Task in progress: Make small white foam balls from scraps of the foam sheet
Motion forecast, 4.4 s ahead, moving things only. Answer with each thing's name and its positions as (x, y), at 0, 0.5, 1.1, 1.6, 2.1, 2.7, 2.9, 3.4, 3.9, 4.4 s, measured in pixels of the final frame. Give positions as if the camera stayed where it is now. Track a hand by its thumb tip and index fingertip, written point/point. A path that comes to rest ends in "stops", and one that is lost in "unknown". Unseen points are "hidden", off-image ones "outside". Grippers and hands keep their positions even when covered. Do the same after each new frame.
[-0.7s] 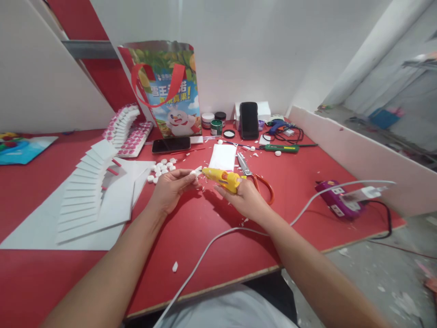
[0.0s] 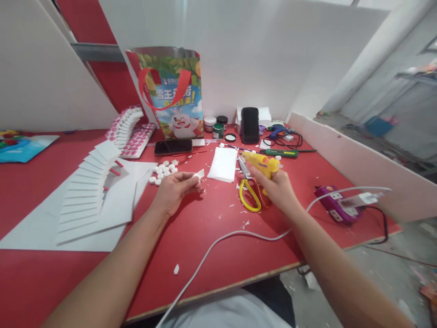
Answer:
yellow hot glue gun: (263, 164) (277, 165) stops
left hand: (201, 177)/(196, 178) (206, 183)/(201, 179) (207, 183)/(201, 179) (204, 181)/(199, 179) (207, 184)/(198, 183) (209, 184)/(201, 184) (210, 184)/(200, 184) (208, 182)/(198, 182) (206, 182)/(197, 182) (204, 181)/(195, 180)
right hand: (251, 169)/(253, 177) (268, 171)/(274, 180) (261, 183)/(252, 172) (213, 186)/(199, 177) (215, 187)/(200, 181) (212, 191)/(199, 181) (211, 192)/(200, 181) (210, 194)/(200, 178) (214, 194)/(198, 181) (218, 187)/(202, 183)

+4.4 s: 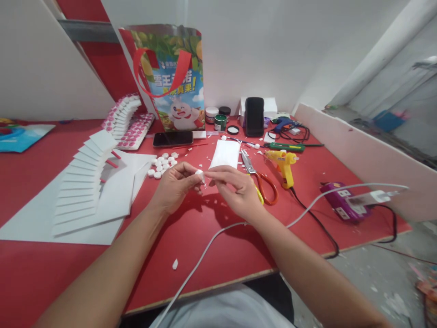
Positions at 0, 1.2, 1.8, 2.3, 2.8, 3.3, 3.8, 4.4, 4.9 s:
left hand: (205, 175)/(196, 174) (209, 180)/(202, 176) (210, 181)/(203, 179) (209, 179)/(201, 178) (210, 181)/(203, 179) (204, 175)/(201, 173) (203, 171)/(207, 166) (203, 172)/(207, 168) (205, 174)/(210, 171)
right hand: (220, 182)/(203, 177) (219, 184)/(204, 177) (219, 180)/(210, 175) (218, 173)/(227, 178) (225, 164)/(237, 181) (200, 173)/(203, 173) (205, 172)/(208, 170) (204, 173)/(206, 171) (203, 176)/(208, 175)

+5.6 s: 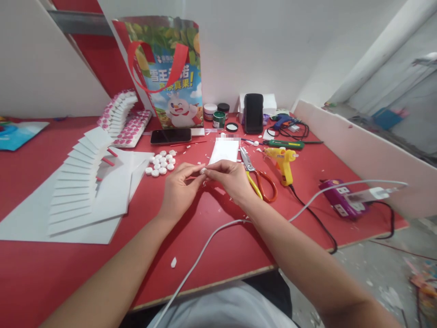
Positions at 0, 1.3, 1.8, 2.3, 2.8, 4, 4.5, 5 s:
scissors with yellow and red handles: (250, 168) (250, 168) (250, 168) (250, 169) hidden (228, 187) (228, 189) (235, 185)
left hand: (207, 173)/(207, 165) (202, 168)/(200, 167) (202, 170)/(199, 168) (200, 172)/(199, 167) (198, 169)/(195, 165) (204, 175)/(203, 171) (205, 176)/(204, 172) (203, 175)/(201, 170)
right hand: (204, 171)/(205, 170) (202, 172)/(203, 168) (215, 168)/(218, 171) (250, 184)/(256, 178) unknown

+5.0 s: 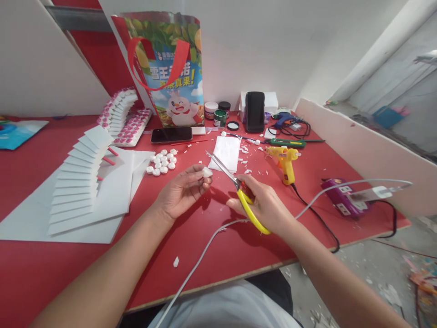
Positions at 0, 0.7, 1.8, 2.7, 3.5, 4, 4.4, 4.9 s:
right hand: (226, 201)/(233, 184) (233, 190)/(245, 177) (219, 206)/(230, 184) (227, 192)/(236, 180) (217, 206)/(231, 181) (219, 205)/(229, 186) (220, 203)/(230, 178) (218, 203)/(230, 185)

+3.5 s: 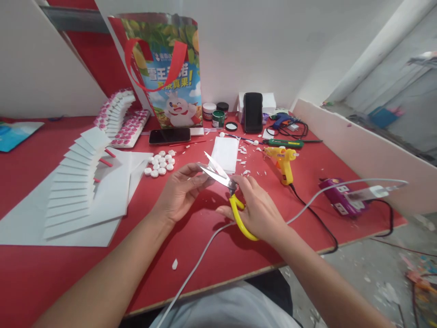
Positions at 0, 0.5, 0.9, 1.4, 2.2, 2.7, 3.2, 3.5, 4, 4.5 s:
scissors with yellow and red handles: (232, 187) (233, 188) (236, 185) (232, 187) (235, 191) (257, 170) (250, 170) stops
small white foam ball: (208, 170) (208, 170) (206, 170) (207, 171) (208, 173) (209, 173) (206, 173) (202, 180) (203, 179) (203, 171)
left hand: (210, 176)/(204, 168) (210, 176)/(203, 168) (208, 174)/(203, 167) (208, 175)/(203, 169) (208, 176)/(204, 170) (210, 177)/(207, 170) (208, 176)/(207, 170) (205, 182)/(207, 177) (205, 181)/(203, 181) (206, 173)/(202, 171)
right hand: (216, 207)/(230, 182) (218, 206)/(228, 187) (219, 204)/(228, 179) (217, 204)/(229, 186) (222, 205)/(232, 189) (251, 178)/(256, 174) (232, 169)/(236, 174) (209, 172)/(208, 178) (203, 179)/(206, 183) (201, 173)/(201, 169)

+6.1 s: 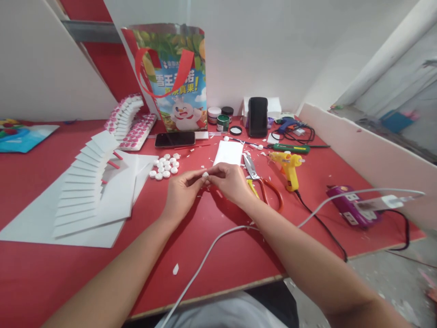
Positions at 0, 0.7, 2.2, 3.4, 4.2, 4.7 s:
small white foam ball: (205, 175) (205, 174) (161, 181) (152, 165) (151, 179) (153, 177)
left hand: (211, 174)/(208, 169) (208, 178)/(211, 172) (162, 182)/(157, 181) (155, 168)/(156, 162) (150, 180)/(149, 180) (152, 180)/(150, 179)
right hand: (208, 176)/(204, 175) (200, 172)/(210, 175) (213, 159)/(219, 167) (210, 162)/(218, 170) stops

